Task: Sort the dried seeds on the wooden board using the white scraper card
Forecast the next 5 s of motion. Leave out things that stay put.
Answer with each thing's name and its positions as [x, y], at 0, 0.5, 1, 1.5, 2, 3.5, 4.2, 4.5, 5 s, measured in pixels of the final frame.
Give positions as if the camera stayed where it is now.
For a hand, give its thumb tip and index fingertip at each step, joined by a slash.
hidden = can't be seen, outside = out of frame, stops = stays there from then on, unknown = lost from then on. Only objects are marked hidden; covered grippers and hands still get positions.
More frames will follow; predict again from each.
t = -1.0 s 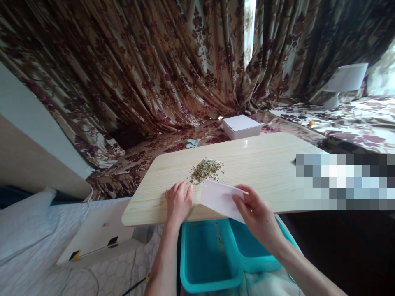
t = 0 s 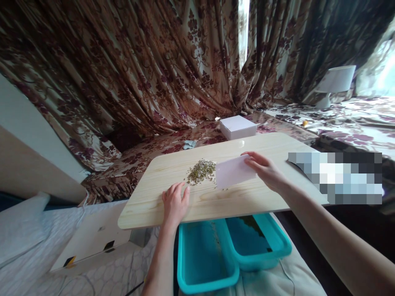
white scraper card: [235, 172] [226, 174] [240, 196] [234, 170] [224, 169] [251, 184] [236, 170] [233, 168] [230, 166]
right hand: [244, 159]/[242, 157] [229, 160]/[227, 158] [241, 175]/[238, 175] [242, 159]/[240, 155] [231, 160]/[229, 156] [251, 171]/[247, 168] [243, 161]/[241, 156] [241, 160]/[239, 154] [238, 158]/[235, 152]

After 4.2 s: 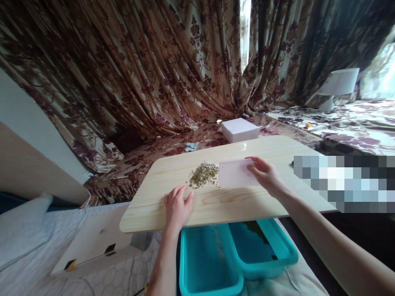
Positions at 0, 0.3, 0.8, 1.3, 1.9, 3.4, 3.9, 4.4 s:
white scraper card: [238, 173] [236, 171] [233, 169] [231, 169] [234, 172] [224, 177] [197, 191] [197, 204]
left hand: [190, 192]/[188, 187] [190, 192]/[188, 187] [190, 193]/[188, 187] [190, 193]/[189, 187] [190, 193]/[188, 187] [190, 193]/[188, 187] [179, 189]/[181, 184] [182, 189]/[182, 184]
right hand: [245, 165]/[243, 159] [244, 164]/[241, 157] [240, 161]/[237, 155] [238, 162]/[236, 155] [240, 163]/[237, 157] [229, 165]/[226, 161] [205, 175]/[199, 172] [200, 185]/[193, 184]

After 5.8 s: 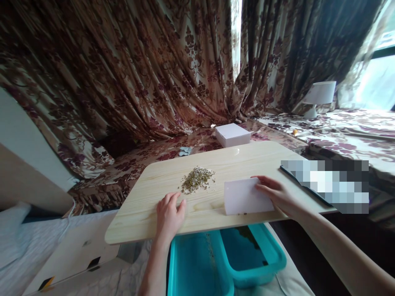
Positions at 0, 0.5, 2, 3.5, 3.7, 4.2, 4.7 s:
white scraper card: [248, 197] [244, 181] [213, 220] [221, 176] stops
right hand: [253, 184]/[251, 180] [254, 173]/[253, 167] [221, 203]/[221, 196] [228, 169]/[228, 167] stops

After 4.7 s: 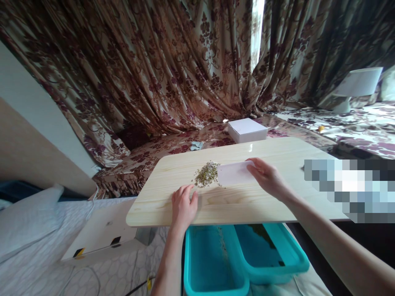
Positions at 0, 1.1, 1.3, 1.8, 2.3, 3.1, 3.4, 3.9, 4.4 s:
white scraper card: [236, 173] [239, 172] [240, 172] [240, 173] [235, 172] [238, 173] [239, 174] [228, 172] [221, 174]
right hand: [246, 166]/[244, 164] [249, 164]/[246, 162] [249, 163]/[247, 162] [250, 165]/[248, 163] [245, 162]/[243, 163] [247, 164]/[246, 165] [248, 164]/[246, 165] [237, 162]/[236, 163] [227, 164]/[227, 164]

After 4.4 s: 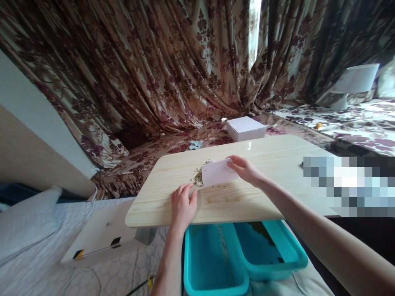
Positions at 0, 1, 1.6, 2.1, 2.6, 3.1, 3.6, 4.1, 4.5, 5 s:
white scraper card: [220, 173] [238, 192] [251, 176] [238, 169] [236, 171] [236, 172] [236, 172] [235, 172] [235, 171] [228, 172]
right hand: [226, 162]/[225, 162] [239, 174]/[238, 176] [263, 163]/[256, 164] [249, 160]/[246, 160] [246, 164]/[244, 160] [247, 164]/[244, 161] [246, 165]/[244, 162] [245, 165]/[243, 162] [246, 163]/[243, 161] [237, 162]/[234, 161]

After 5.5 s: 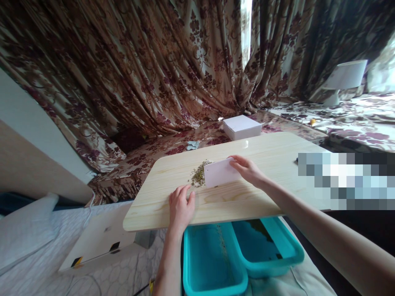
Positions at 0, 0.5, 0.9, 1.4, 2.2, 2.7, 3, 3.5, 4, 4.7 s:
white scraper card: [222, 173] [229, 180] [251, 193] [248, 165] [243, 164] [241, 164] [236, 164] [235, 164] [236, 168] [241, 166]
right hand: [229, 161]/[227, 161] [233, 165]/[231, 165] [251, 171]/[246, 172] [257, 159]/[257, 156] [254, 163]/[253, 162] [250, 161]/[248, 159] [245, 160]/[244, 159] [243, 161]/[244, 161] [244, 162]/[246, 163] [249, 161]/[251, 162]

